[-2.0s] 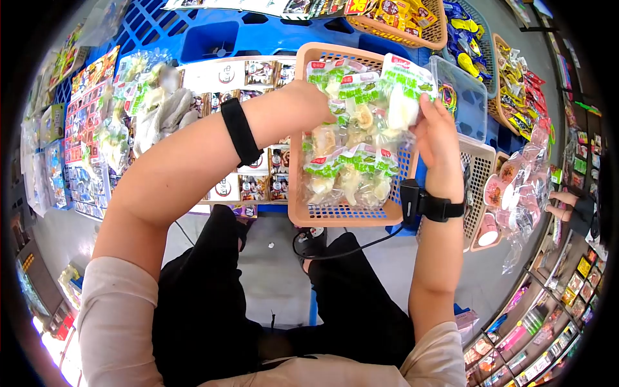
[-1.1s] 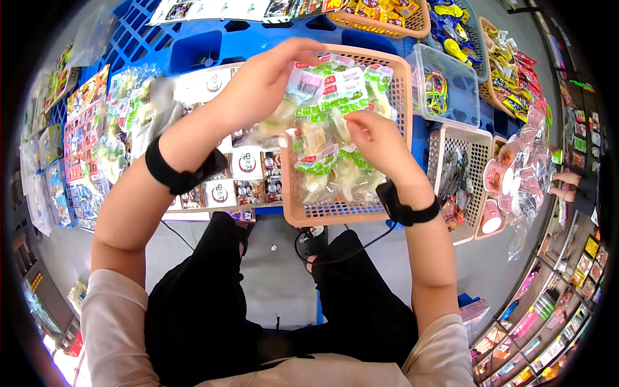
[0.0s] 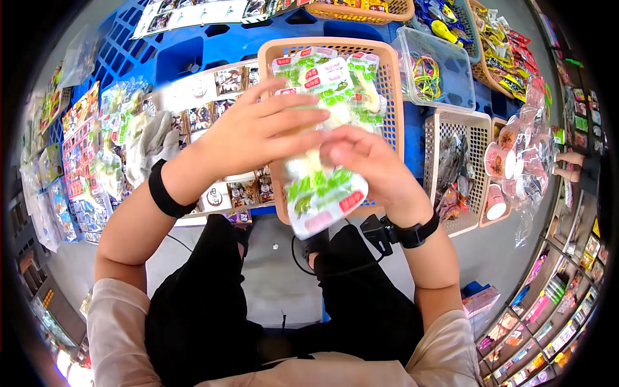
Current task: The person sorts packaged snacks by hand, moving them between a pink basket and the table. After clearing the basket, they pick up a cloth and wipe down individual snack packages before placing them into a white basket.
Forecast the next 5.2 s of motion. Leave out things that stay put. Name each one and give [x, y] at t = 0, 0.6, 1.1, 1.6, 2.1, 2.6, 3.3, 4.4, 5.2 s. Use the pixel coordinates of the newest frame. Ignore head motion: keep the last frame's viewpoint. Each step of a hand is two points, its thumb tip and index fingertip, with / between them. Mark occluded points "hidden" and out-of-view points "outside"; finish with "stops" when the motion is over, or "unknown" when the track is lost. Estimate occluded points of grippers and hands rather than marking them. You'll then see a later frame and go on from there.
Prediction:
green and white snack packet: [317, 182] [334, 171] [406, 103] [370, 118] hidden hidden hidden hidden [367, 123]
green and white snack packet: hidden hidden hidden hidden [89, 193] [89, 192] [107, 214] [153, 153] [291, 163]
green and white snack packet: hidden hidden hidden hidden hidden hidden hidden [76, 161] [221, 128]
left hand: [295, 143]/[322, 131] [310, 188]/[302, 196] [294, 156]/[315, 132] unknown
right hand: [338, 143]/[326, 130] [330, 165]/[310, 128] [418, 103]/[418, 98] [375, 141]/[372, 115] [325, 144]/[320, 122] [119, 204]/[123, 193] [115, 195]/[118, 181] [179, 146]/[185, 118] [299, 137]/[296, 123]

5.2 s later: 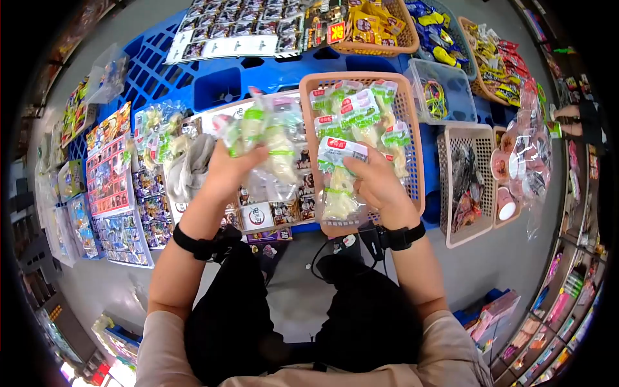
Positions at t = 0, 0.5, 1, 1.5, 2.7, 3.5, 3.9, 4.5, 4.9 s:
green and white snack packet: [340, 176] [363, 114] [326, 102] stops
green and white snack packet: [280, 147] [276, 151] [277, 141] [309, 148] [311, 167] [325, 183] [341, 158] [337, 149] [340, 149]
green and white snack packet: [251, 124] [250, 133] [252, 127] [273, 122] [278, 148] [296, 158] [282, 151] [280, 147] [328, 157]
green and white snack packet: [230, 134] [225, 144] [232, 136] [248, 136] [250, 144] [275, 155] [260, 146] [255, 146] [296, 163]
left hand: [266, 148]/[261, 127] [258, 154]/[252, 134] [263, 146]/[260, 130] [285, 149]/[285, 131] [282, 160]/[299, 146] [306, 176]/[310, 151] [292, 163]/[295, 144] [281, 159]/[301, 151] [321, 186]/[312, 153]
right hand: [345, 155]/[339, 145] [354, 109]/[367, 94] [333, 150]/[328, 123] [308, 161]/[305, 147] [314, 184]/[318, 157] [341, 154]/[329, 144] [350, 134]/[349, 117] [337, 170]/[331, 151] [314, 167]/[320, 145]

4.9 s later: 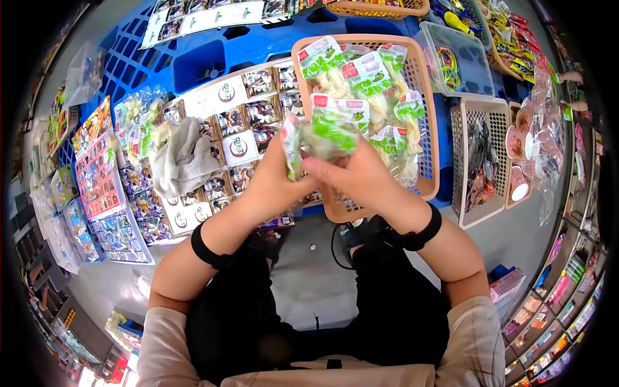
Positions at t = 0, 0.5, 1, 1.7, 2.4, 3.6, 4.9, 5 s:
green and white snack packet: [331, 135] [428, 131] [351, 167] [349, 164] stops
green and white snack packet: [292, 147] [278, 143] [289, 138] [380, 157] [382, 162] [376, 166] stops
green and white snack packet: hidden hidden hidden hidden hidden [131, 131] [108, 127] [106, 121]
left hand: [324, 173]/[312, 131] [300, 145]/[303, 122] [308, 155]/[308, 129] [357, 201]/[374, 149] [348, 208]/[365, 187] [152, 131]/[127, 119] [111, 135]/[102, 131] [125, 136]/[111, 123]
right hand: [314, 152]/[320, 123] [419, 145]/[415, 127] [376, 181]/[382, 182] [365, 172]/[359, 151] [386, 157]/[387, 150] [381, 154]/[389, 131] [375, 156]/[374, 143] [370, 158]/[369, 145]

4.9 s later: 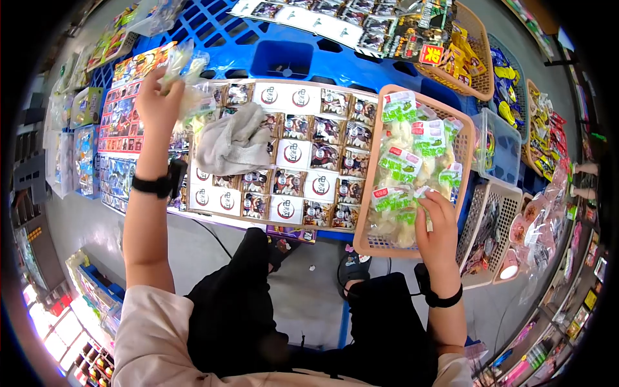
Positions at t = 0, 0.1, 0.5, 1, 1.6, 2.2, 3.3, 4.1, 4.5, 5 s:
green and white snack packet: [182, 70] [206, 61] [406, 172] [482, 199] [437, 210] [454, 209] stops
green and white snack packet: [195, 95] [210, 91] [380, 217] [380, 210] [384, 214] [398, 214] [395, 193] [424, 168] [444, 169] [444, 169]
green and white snack packet: hidden hidden hidden hidden hidden hidden [346, 248] [388, 232] [395, 204] [414, 185]
left hand: [178, 80]/[169, 71] [209, 89]/[204, 67] [355, 217]/[365, 223] [351, 211]/[373, 212] [353, 213]/[375, 212] [365, 207]/[393, 200] [386, 221]/[393, 201] [407, 212]/[416, 199] [398, 141]/[401, 146] [399, 176]/[397, 171]
right hand: [421, 208]/[424, 198] [417, 209]/[419, 198] [399, 193]/[391, 182] [478, 213]/[481, 215] [427, 227]/[435, 220] [416, 222]/[411, 214] [409, 222]/[434, 195] [434, 189]/[445, 181] [440, 203]/[424, 191] [444, 194]/[441, 183]

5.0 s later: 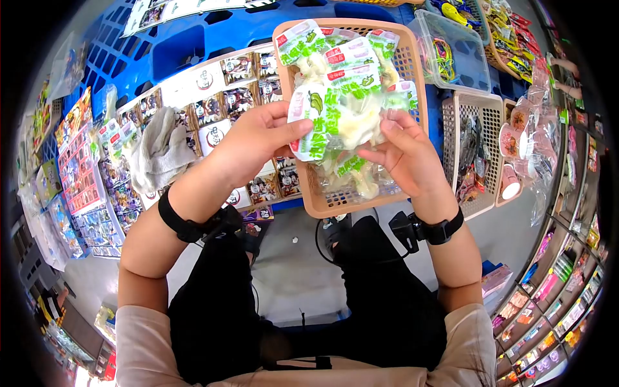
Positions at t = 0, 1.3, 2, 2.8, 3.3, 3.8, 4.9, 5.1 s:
green and white snack packet: [339, 123] [398, 64] hidden hidden hidden hidden hidden [392, 59]
green and white snack packet: hidden hidden [111, 149] [113, 144] [118, 164] [113, 230] [355, 124] [390, 124]
green and white snack packet: hidden hidden hidden hidden hidden [88, 210] [317, 120] [353, 101]
green and white snack packet: [109, 103] [109, 103] [109, 103] [110, 107] [111, 108] [112, 107] [153, 108] [222, 137]
left hand: [309, 120]/[313, 114] [264, 139]/[271, 136] [96, 181]/[84, 175] [114, 125]/[104, 115] [109, 122]/[102, 119] [108, 121]/[104, 116] [157, 139]/[152, 127] [220, 159]/[219, 145]
right hand: [385, 122]/[379, 109] [416, 87]/[421, 66] [382, 82]/[378, 64] [126, 171]/[106, 148] [128, 187]/[122, 185] [107, 228]/[91, 234] [363, 105]/[345, 61] [419, 111]/[378, 89]

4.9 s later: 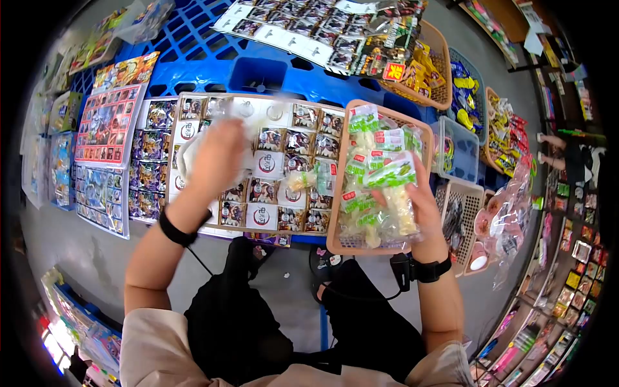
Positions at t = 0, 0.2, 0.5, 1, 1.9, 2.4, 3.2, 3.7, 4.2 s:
green and white snack packet: [395, 189] [411, 194] [409, 201] [414, 210] stops
green and white snack packet: [379, 180] [398, 174] [400, 181] [382, 213] [388, 136] [395, 140] stops
green and white snack packet: [250, 114] [283, 165] [309, 169] [311, 173] [296, 172] [325, 181] [386, 190] [422, 177] [356, 214]
left hand: [239, 141]/[240, 129] [273, 182]/[276, 171] [325, 201]/[327, 172] [377, 193]/[378, 191] [289, 192]/[299, 163] [309, 183]/[310, 171] [364, 183]/[365, 161] [313, 171]/[309, 156] [271, 199]/[283, 166]
right hand: [413, 180]/[405, 151] [434, 189]/[413, 171] [429, 195]/[416, 170] [386, 208]/[380, 197] [383, 165]/[387, 146] [372, 187]/[381, 154] [375, 210]/[377, 200] [405, 197]/[412, 190] [342, 235]/[344, 229]

